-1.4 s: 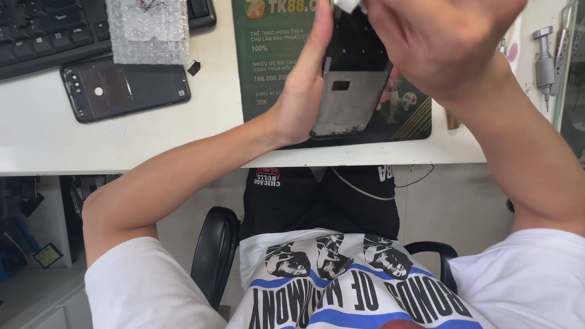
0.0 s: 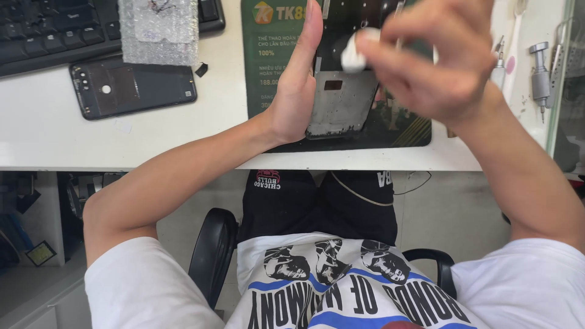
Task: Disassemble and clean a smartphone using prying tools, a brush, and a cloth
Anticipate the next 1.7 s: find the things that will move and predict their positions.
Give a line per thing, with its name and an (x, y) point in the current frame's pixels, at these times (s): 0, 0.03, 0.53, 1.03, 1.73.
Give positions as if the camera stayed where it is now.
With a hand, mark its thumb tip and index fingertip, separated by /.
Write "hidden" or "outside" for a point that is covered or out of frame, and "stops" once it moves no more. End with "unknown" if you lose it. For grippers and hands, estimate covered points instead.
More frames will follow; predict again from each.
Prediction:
small white cloth wad: (356, 52) (354, 65) (365, 68) (388, 9) (365, 36)
left hand: (307, 18)/outside (306, 13)/outside (310, 36)/(327, 4) (315, 50)/(315, 15) (301, 34)/(300, 4)
right hand: (380, 41)/(360, 41) (374, 60)/(357, 53) (387, 52)/(370, 50) outside/(421, 1) (383, 27)/(380, 35)

